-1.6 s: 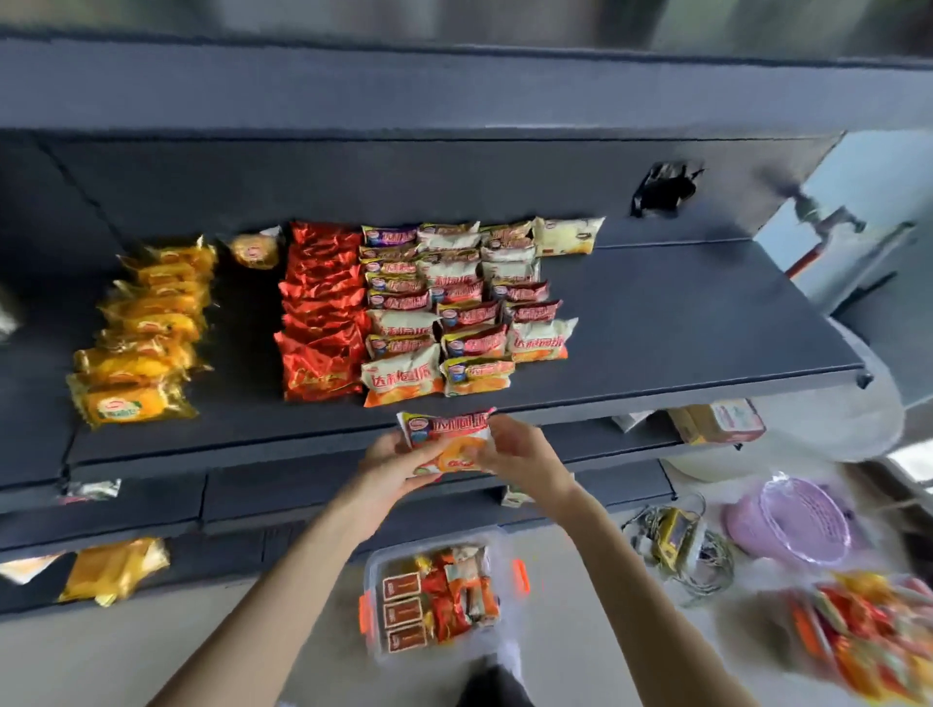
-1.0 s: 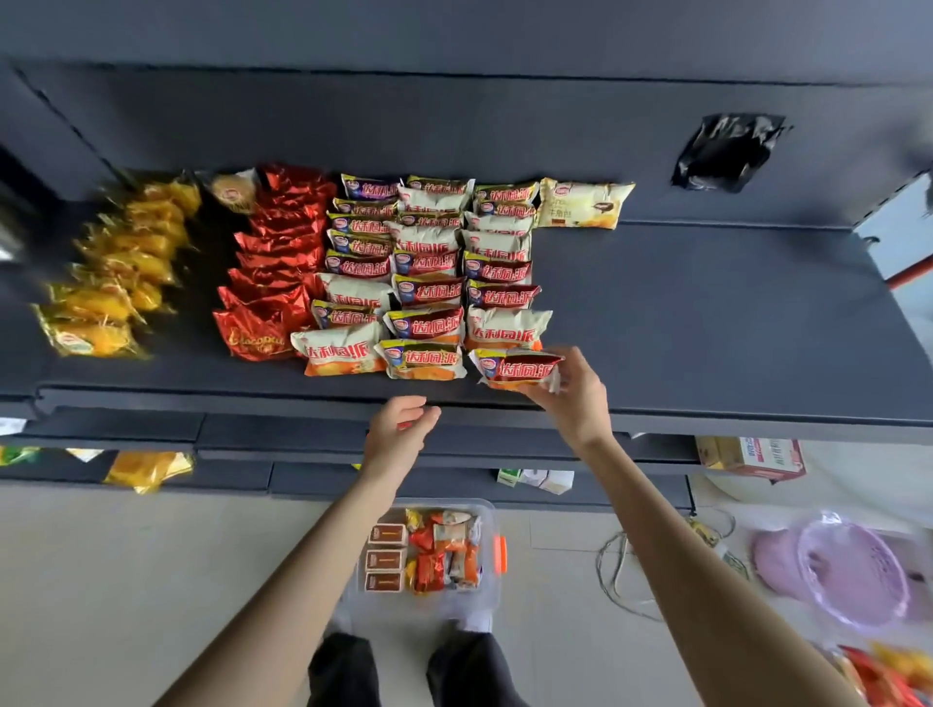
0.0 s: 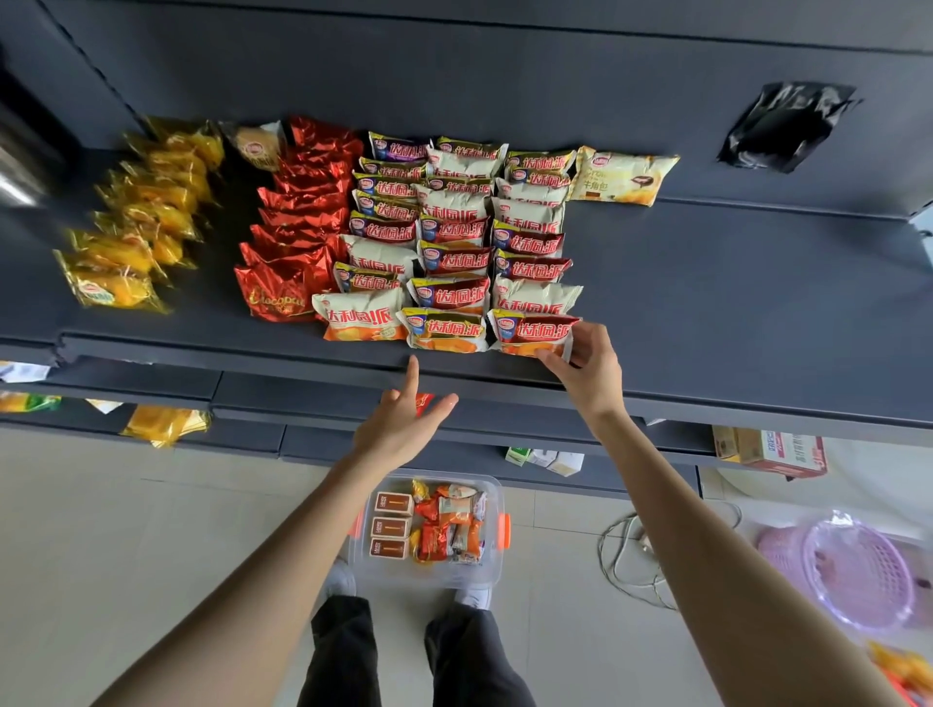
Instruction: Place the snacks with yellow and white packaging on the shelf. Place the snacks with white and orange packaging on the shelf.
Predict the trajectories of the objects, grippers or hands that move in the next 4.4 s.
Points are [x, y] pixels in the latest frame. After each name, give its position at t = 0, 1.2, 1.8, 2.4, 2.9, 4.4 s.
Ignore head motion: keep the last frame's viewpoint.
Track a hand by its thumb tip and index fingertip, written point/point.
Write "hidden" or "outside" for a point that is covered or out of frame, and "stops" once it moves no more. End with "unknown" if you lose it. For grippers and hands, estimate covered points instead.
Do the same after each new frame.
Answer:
white and orange pie packet: [456, 491] [456, 491] [456, 491] [451, 495] [437, 511] [360, 537]
white and orange pie packet: [455, 510] [455, 510] [455, 510] [455, 510] [455, 510] [389, 558]
left hand: [451, 391]/[410, 356] [323, 587]/[305, 546] [360, 563]/[336, 546] [381, 496]/[359, 475] [401, 517]/[396, 491] [355, 533]/[365, 528]
right hand: [538, 350]/[566, 329] [397, 579]/[441, 530] [431, 555]/[455, 540] [452, 502]/[458, 483] [440, 507]/[442, 503] [374, 573]/[374, 551]

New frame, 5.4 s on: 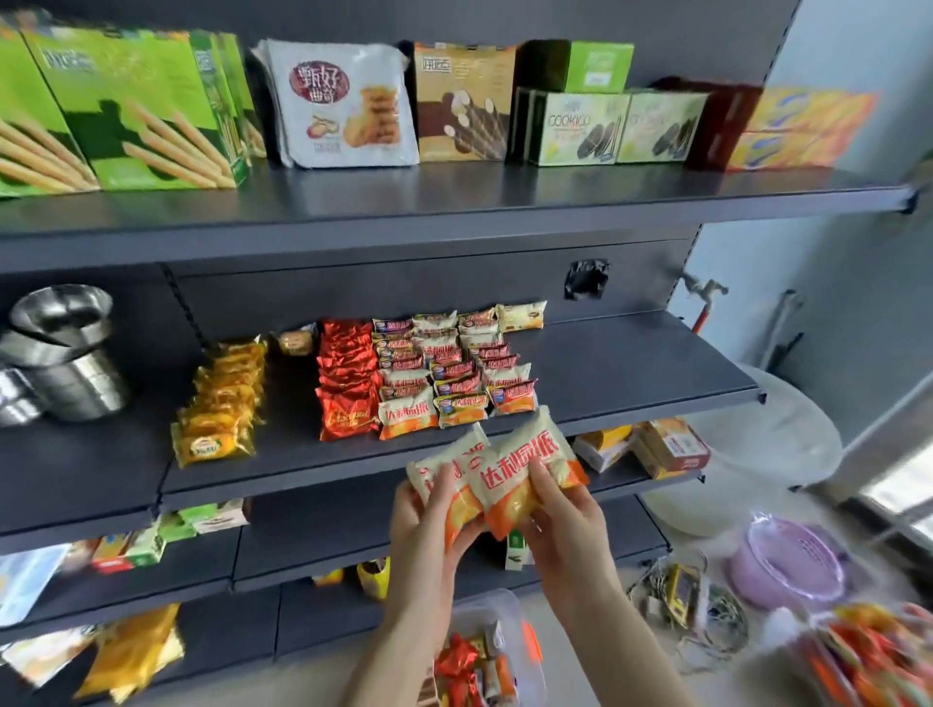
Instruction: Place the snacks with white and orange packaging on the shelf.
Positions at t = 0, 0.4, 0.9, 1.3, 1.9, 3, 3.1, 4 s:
white and orange pie packet: [449, 478] [504, 417] [554, 362] [545, 342] [478, 311] hidden hidden [501, 312]
white and orange pie packet: [525, 469] [546, 431] [585, 371] [577, 353] [517, 322] hidden hidden [537, 332]
pale yellow croissant packet: [520, 315] [520, 315] [520, 315] [520, 315] [520, 315] [547, 313] [553, 312] [572, 317]
left hand: [456, 471]/[455, 461] [562, 416]/[514, 405] [596, 357]/[564, 348] [583, 344]/[560, 332] [526, 314]/[503, 313] unknown
right hand: [526, 465]/[521, 458] [559, 420]/[553, 428] [599, 362]/[594, 363] [597, 341]/[587, 347] [555, 317]/[546, 328] [551, 313]/[566, 310] [557, 312]/[571, 309] [556, 318]/[549, 317]

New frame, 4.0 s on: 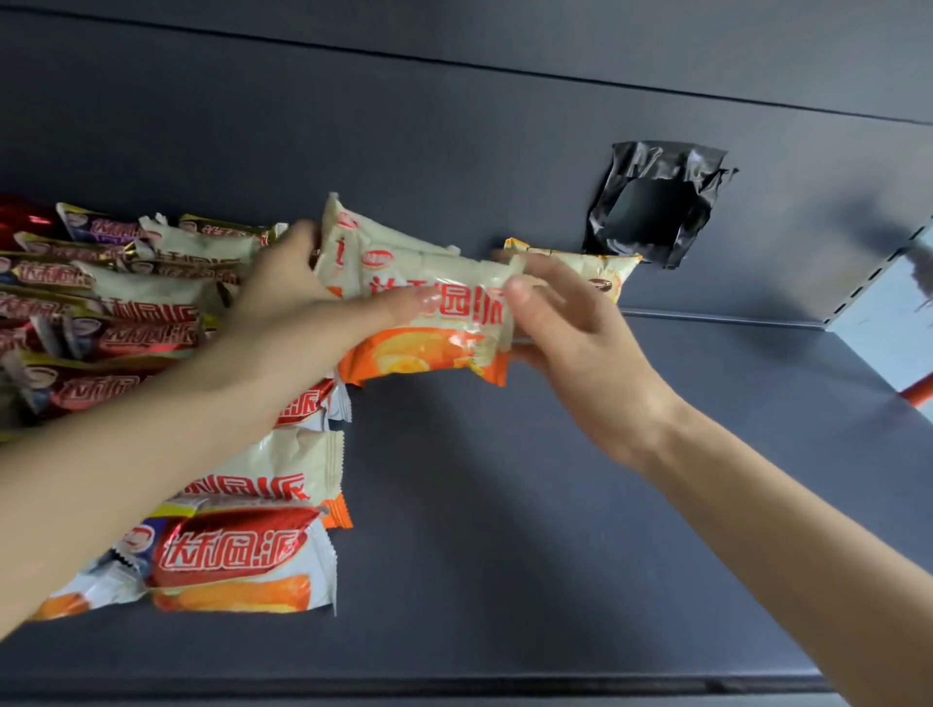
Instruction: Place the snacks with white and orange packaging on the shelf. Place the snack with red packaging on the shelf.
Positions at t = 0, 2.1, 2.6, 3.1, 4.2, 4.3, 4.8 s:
white and orange pie packet: [367, 241] hidden [420, 247] [420, 247] hidden hidden hidden
white and orange pie packet: [430, 316] [416, 278] [437, 290] [443, 286] [161, 534] hidden hidden
left hand: [447, 296]/[394, 246] [391, 223]/[396, 240] unknown
right hand: [488, 281]/[486, 275] [428, 283]/[432, 257] [440, 284]/[446, 243] [455, 275]/[469, 228] outside outside outside

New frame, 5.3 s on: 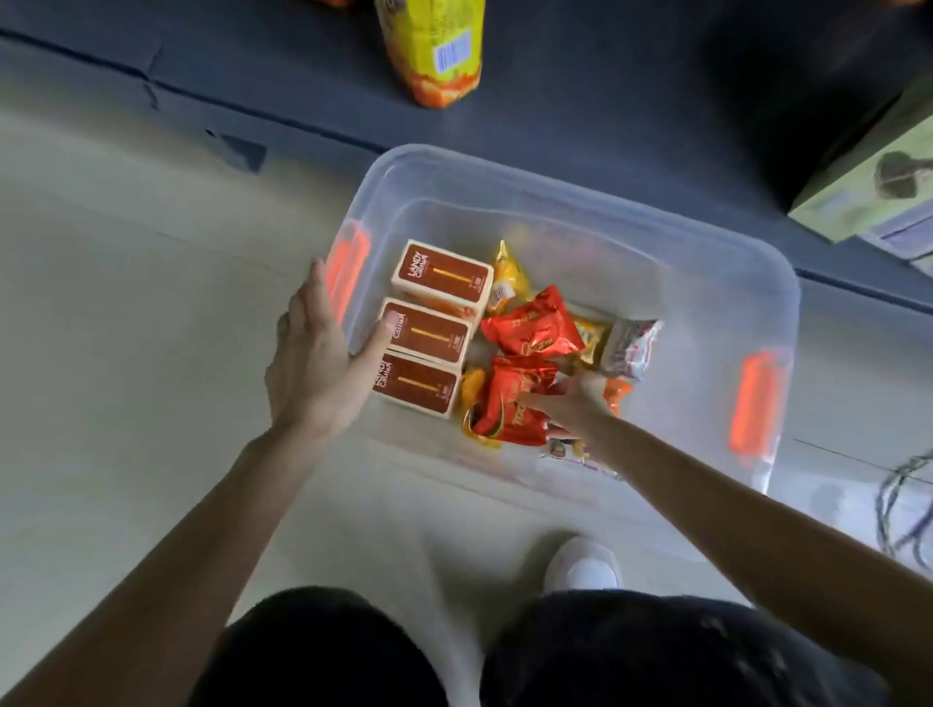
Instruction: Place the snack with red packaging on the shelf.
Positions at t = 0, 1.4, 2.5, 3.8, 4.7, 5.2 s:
red Chocopai packet: [516, 399] [317, 334] hidden hidden hidden hidden
left hand: [391, 311]/[312, 250] [255, 294]/[271, 286] unknown
right hand: [516, 399]/[539, 398] [511, 336]/[550, 314] unknown

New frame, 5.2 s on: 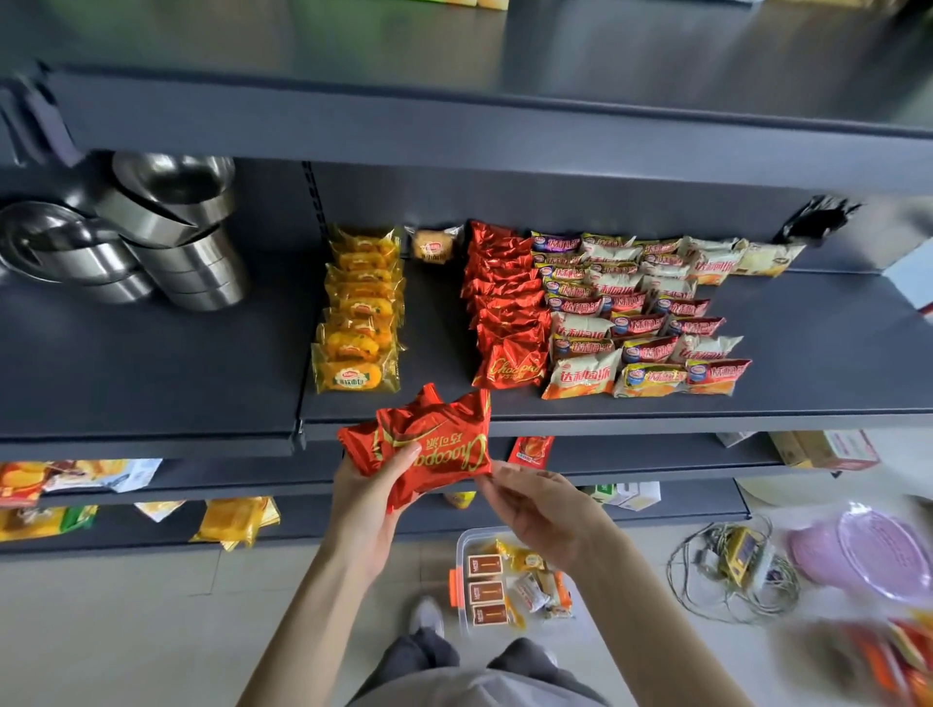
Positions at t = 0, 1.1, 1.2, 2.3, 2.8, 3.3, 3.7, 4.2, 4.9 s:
red Chocopai packet: [367, 445] [426, 443] [414, 448] [411, 468] [424, 469] [428, 460] [411, 458] [420, 452] [497, 403]
red Chocopai packet: [439, 442] [500, 444] [514, 428] [507, 397] [508, 403] [503, 405] [498, 379] [499, 381] [511, 368]
left hand: [424, 442]/[404, 417] [458, 448]/[437, 434] [431, 449]/[417, 433] [422, 469]/[409, 454] [433, 469]/[421, 454] [438, 460]/[425, 448] [420, 459]/[410, 445] [430, 453]/[417, 439] [496, 409]/[485, 393]
right hand: [488, 473]/[481, 470] [493, 445]/[491, 444] [514, 422]/[529, 417] [525, 402]/[520, 362] [517, 416]/[519, 372] [510, 419]/[519, 373] [518, 389]/[518, 360] [521, 390]/[523, 355] [566, 368]/[574, 345]

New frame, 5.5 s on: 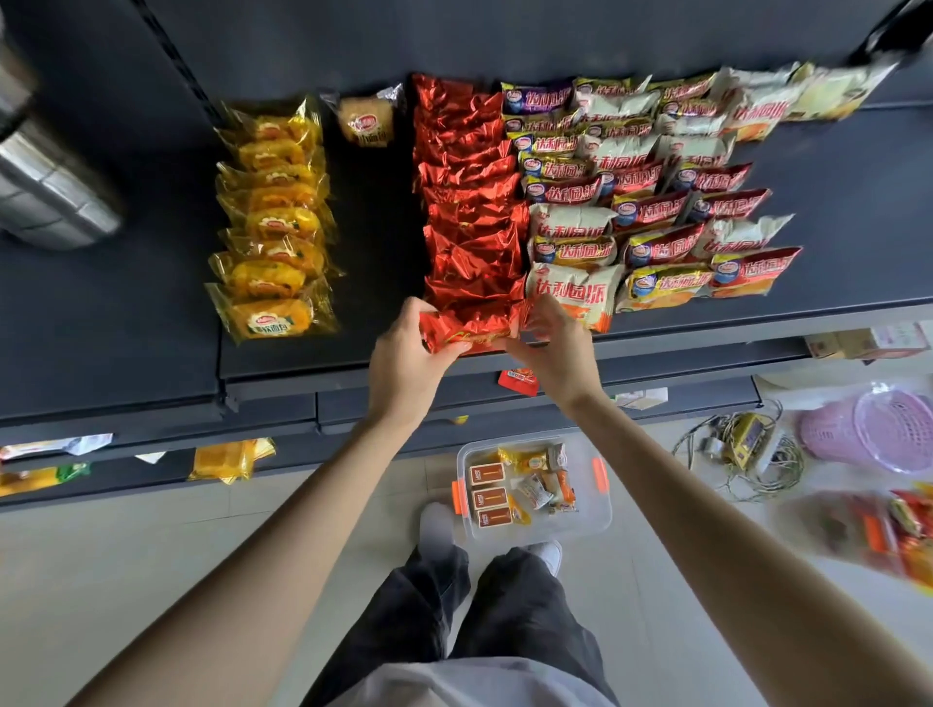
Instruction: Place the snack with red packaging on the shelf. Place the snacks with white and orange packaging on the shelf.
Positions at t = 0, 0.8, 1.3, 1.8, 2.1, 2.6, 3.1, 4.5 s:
left hand: [471, 341]/[437, 316] [472, 338]/[434, 320] [473, 333]/[432, 313] [477, 335]/[432, 311] [475, 332]/[430, 313] [471, 334]/[434, 323] [451, 348]/[399, 329] [501, 550]/[466, 541]
right hand: [492, 340]/[513, 313] [503, 338]/[527, 322] [506, 331]/[530, 319] [498, 336]/[528, 314] [497, 335]/[525, 318] [498, 337]/[528, 316] [525, 348]/[552, 326] [587, 527]/[597, 503]

